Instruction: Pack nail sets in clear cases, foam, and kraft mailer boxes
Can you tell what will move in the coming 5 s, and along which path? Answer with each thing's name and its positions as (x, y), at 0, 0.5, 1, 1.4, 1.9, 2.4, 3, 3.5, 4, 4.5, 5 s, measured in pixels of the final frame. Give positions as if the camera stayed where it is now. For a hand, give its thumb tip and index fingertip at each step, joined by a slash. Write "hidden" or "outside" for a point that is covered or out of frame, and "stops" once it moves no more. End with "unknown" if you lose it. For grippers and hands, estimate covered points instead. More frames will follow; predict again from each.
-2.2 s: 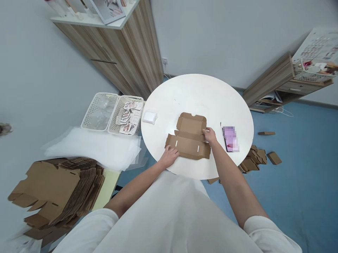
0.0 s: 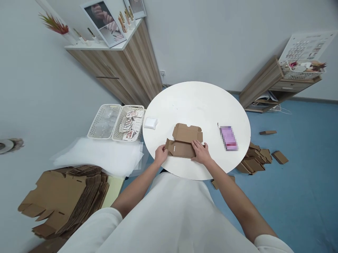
kraft cardboard mailer box: (185, 142) (184, 142) (182, 145) (181, 144) (185, 146) (185, 146) (184, 145) (184, 146) (186, 147) (187, 147) (190, 133)
left hand: (165, 151)/(168, 147) (173, 151)/(172, 148) (172, 151)/(170, 149) (169, 153)/(169, 150) (176, 163)/(174, 144) (175, 164)/(177, 144) (175, 165)/(177, 143) (176, 166)/(177, 144) (175, 162)/(173, 147) (177, 160)/(175, 152) (184, 148)/(181, 141)
right hand: (192, 158)/(191, 143) (189, 159)/(189, 143) (187, 163)/(186, 144) (184, 164)/(185, 144) (188, 165)/(189, 146) (200, 159)/(210, 150) (201, 159)/(200, 153) (195, 156)/(198, 154) (196, 160)/(196, 157) (198, 159)/(200, 157) (202, 147)/(202, 145)

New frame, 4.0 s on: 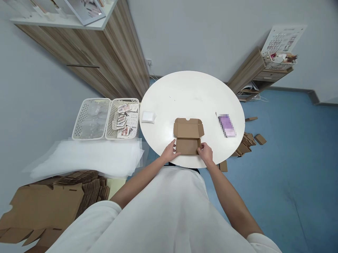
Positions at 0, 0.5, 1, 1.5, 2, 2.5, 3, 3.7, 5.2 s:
kraft cardboard mailer box: (188, 138) (189, 138) (192, 124) stops
white foam-wrapped nail case: (148, 117) (148, 117) (148, 117) (148, 117) (148, 117) (150, 116) (160, 121) (195, 129) (193, 141)
left hand: (181, 154)/(176, 139) (183, 152)/(178, 144) (188, 139)/(183, 132) (187, 140)/(178, 133) (153, 126)/(146, 122) (151, 121)/(145, 118) (155, 125)/(154, 124) (188, 133)/(188, 131) (174, 115)/(178, 120)
right hand: (200, 149)/(200, 146) (202, 148)/(203, 146) (205, 137)/(203, 134) (206, 136)/(206, 132) (170, 128)/(171, 125) (154, 118)/(158, 115) (165, 123)/(166, 119) (200, 133)/(198, 130) (207, 115)/(200, 119)

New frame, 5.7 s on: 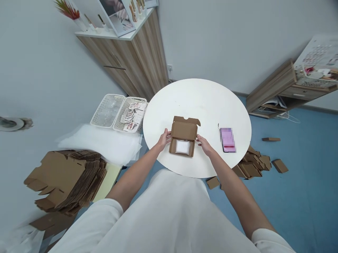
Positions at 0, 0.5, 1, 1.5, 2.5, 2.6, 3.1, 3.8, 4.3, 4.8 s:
kraft cardboard mailer box: (184, 137) (187, 137) (186, 141) (183, 146) (184, 148) stops
left hand: (166, 128)/(174, 132) (170, 128)/(177, 132) (166, 130)/(175, 135) (168, 135)/(173, 142) (175, 154)/(175, 146) (176, 157)/(176, 149) (173, 160)/(173, 147) (178, 151)/(177, 147) (176, 148)/(176, 142) (176, 142)/(175, 147)
right hand: (199, 134)/(194, 134) (199, 141)/(198, 134) (201, 148)/(198, 139) (201, 145)/(195, 146) (193, 158)/(195, 150) (191, 161)/(193, 153) (192, 164)/(194, 153) (199, 150)/(197, 147) (199, 144)/(201, 153) (199, 147)/(197, 148)

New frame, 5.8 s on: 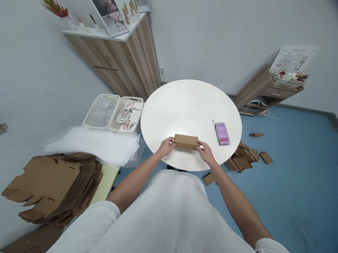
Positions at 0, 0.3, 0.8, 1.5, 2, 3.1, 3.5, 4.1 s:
kraft cardboard mailer box: (186, 142) (187, 144) (187, 148) (187, 149) (237, 164) hidden hidden hidden
left hand: (175, 145)/(176, 140) (177, 150)/(177, 146) (179, 150)/(175, 143) (179, 146)/(177, 143) (233, 154)/(226, 152) (197, 152)/(193, 149) (168, 155)/(166, 151) (133, 156)/(134, 154)
right hand: (198, 147)/(198, 141) (196, 152)/(197, 145) (198, 150)/(203, 144) (199, 146)/(200, 143) (252, 164)/(250, 162) (224, 147)/(221, 141) (183, 149)/(179, 147) (148, 146)/(146, 144)

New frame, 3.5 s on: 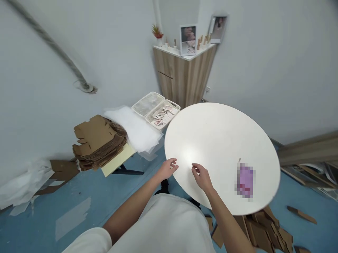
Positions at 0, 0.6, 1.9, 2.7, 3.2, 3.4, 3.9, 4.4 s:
white card of press-on nails: hidden hidden (161, 117) (159, 117) (163, 121) (172, 129) (195, 157) (201, 157)
left hand: (178, 166)/(178, 161) (151, 149)/(152, 147) (160, 119)/(160, 115) (157, 120)/(158, 116) (160, 121)/(160, 121) (169, 130)/(169, 129) (193, 154)/(193, 153) (195, 161)/(194, 160)
right hand: (194, 169)/(192, 165) (166, 148)/(165, 145) (162, 117)/(164, 116) (160, 118)/(162, 119) (165, 123)/(168, 124) (174, 134)/(180, 132) (202, 156)/(202, 154) (206, 161)/(206, 161)

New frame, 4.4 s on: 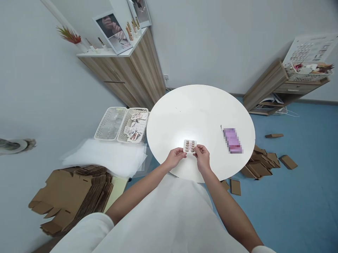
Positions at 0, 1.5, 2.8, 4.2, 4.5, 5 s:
white card of press-on nails: (190, 146) (180, 148) (156, 138) (156, 133) stops
left hand: (186, 154)/(186, 152) (174, 154)/(176, 141) (153, 148)/(154, 139) (151, 159)/(152, 155) (149, 170)/(148, 166) (115, 172)/(116, 167)
right hand: (196, 147)/(196, 147) (182, 156)/(185, 142) (154, 144)/(161, 137) (162, 153)/(164, 150) (160, 159)/(161, 156) (122, 155)/(126, 149)

